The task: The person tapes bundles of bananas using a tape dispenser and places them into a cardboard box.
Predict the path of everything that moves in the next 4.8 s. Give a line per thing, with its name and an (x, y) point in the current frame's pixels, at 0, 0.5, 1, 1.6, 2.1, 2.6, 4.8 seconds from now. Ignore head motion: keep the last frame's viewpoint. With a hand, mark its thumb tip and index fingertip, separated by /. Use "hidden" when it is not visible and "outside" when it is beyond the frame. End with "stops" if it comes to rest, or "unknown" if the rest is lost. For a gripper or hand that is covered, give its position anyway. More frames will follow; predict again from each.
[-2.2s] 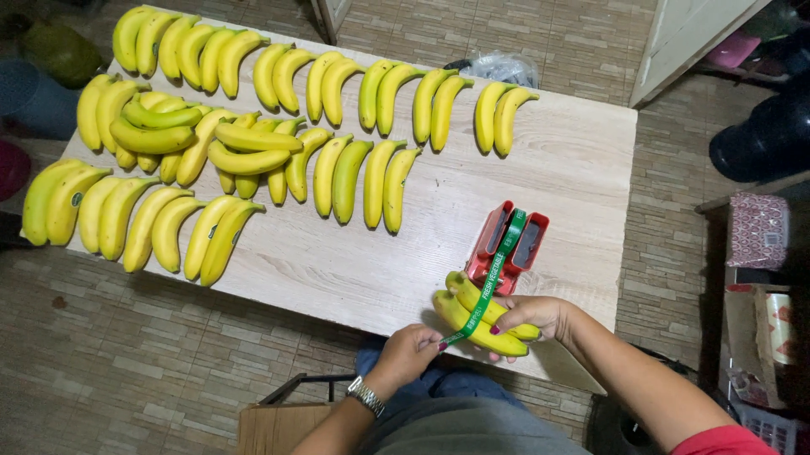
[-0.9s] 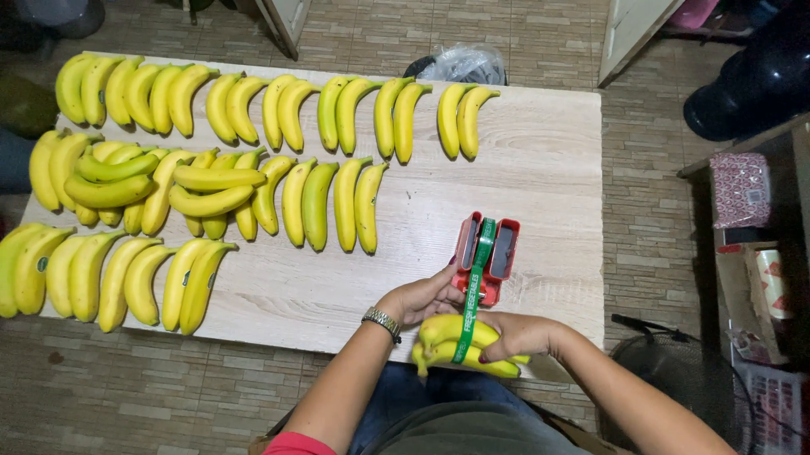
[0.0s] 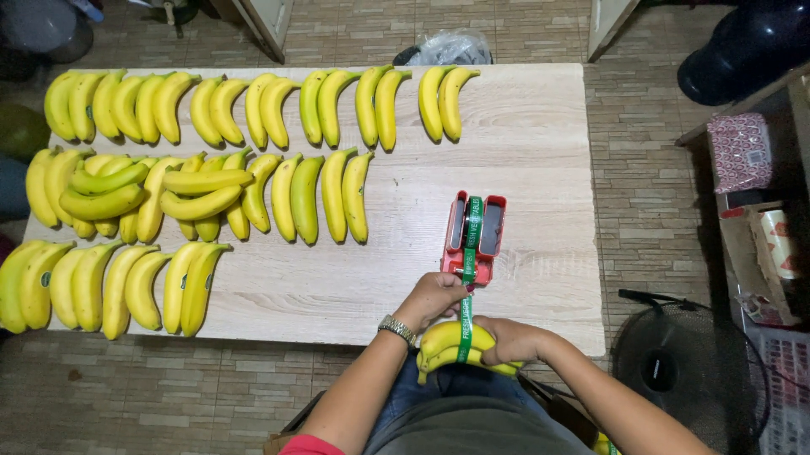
pair of yellow bananas: (461, 345) (454, 341) (451, 344) (452, 348) (446, 337) (498, 336) outside
left hand: (470, 291)/(467, 296) (462, 299)/(463, 299) (461, 307)/(462, 311) (465, 324)/(465, 325) (468, 312)/(468, 321) (429, 310)/(431, 320) unknown
right hand: (484, 364)/(464, 334) (483, 357)/(460, 327) (487, 361)/(463, 325) (489, 367)/(471, 321) (478, 355)/(469, 304) (495, 357)/(502, 325) outside

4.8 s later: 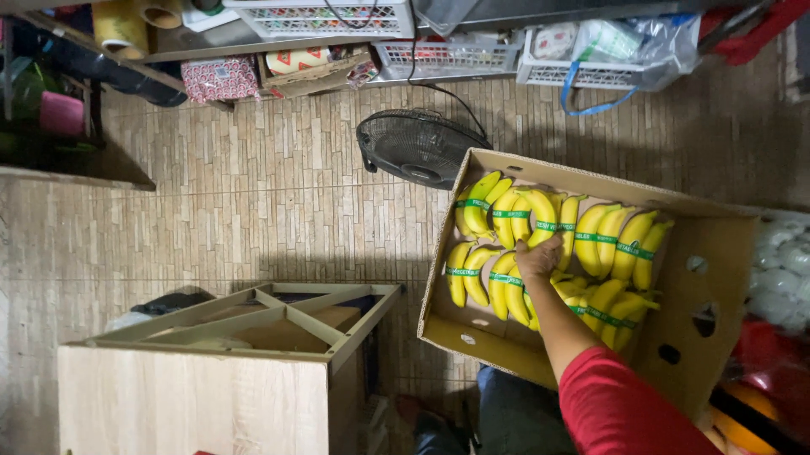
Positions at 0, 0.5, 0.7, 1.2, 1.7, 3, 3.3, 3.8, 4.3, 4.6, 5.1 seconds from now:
pair of yellow bananas: (542, 219) (472, 281) (472, 281) hidden hidden hidden hidden hidden hidden hidden hidden
right hand: (519, 242)/(554, 233) (509, 286)/(519, 264) (437, 312)/(434, 290) outside outside outside outside outside outside outside outside

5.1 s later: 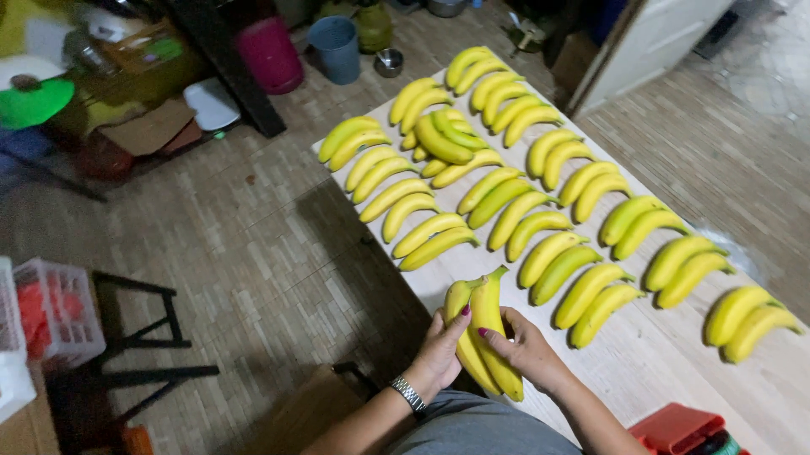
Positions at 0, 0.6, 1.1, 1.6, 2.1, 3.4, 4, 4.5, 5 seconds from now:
pair of yellow bananas: (482, 335) (448, 334) (431, 341) (429, 326) (482, 326) outside outside (601, 437) (610, 424)
left hand: (466, 311)/(464, 303) (429, 313)/(435, 310) (427, 318)/(425, 310) (433, 315)/(414, 297) (485, 314)/(480, 294) (638, 432)/(635, 443) outside outside outside
right hand: (483, 328)/(480, 314) (452, 327)/(453, 298) (436, 338)/(436, 298) (421, 377)/(460, 302) (477, 376)/(505, 311) outside outside outside/(626, 442) outside/(628, 424)

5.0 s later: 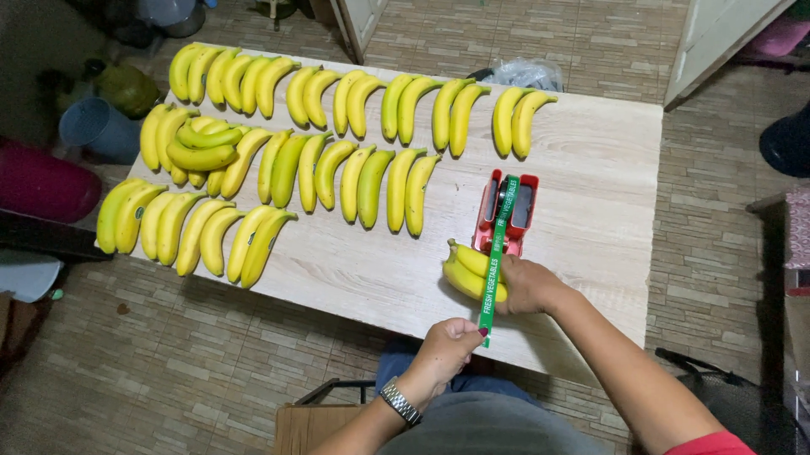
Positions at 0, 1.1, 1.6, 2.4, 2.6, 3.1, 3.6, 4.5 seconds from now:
pair of yellow bananas: (476, 274) (487, 275) (488, 273) (491, 277) (492, 278) (494, 303) (493, 329) (480, 335)
left hand: (484, 332)/(482, 339) (482, 291)/(481, 294) (477, 303)/(485, 263) (497, 274)/(484, 248) (475, 303)/(479, 261) (495, 260)/(484, 256) (501, 267)/(502, 272) (494, 281)/(492, 285)
right hand: (493, 312)/(491, 263) (508, 314)/(499, 278) (504, 315)/(503, 264) (506, 316)/(508, 264) (508, 315)/(508, 262) (511, 340)/(504, 277) (518, 363)/(506, 303) (508, 362)/(491, 309)

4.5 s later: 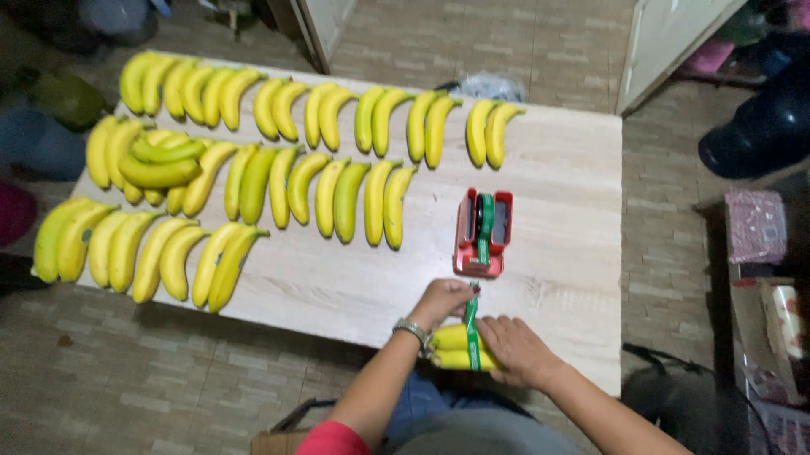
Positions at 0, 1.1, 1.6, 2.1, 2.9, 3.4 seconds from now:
pair of yellow bananas: (464, 348) (421, 319) (415, 293) (409, 283) (443, 252) (489, 366)
left hand: (477, 292)/(475, 297) (430, 226)/(434, 234) (424, 252)/(419, 262) (417, 263)/(422, 268) (393, 313)/(424, 296) (397, 308)/(419, 316)
right hand: (494, 373)/(474, 321) (436, 342)/(448, 280) (436, 309)/(437, 258) (418, 298)/(420, 247) (433, 290)/(456, 229) (473, 387)/(492, 368)

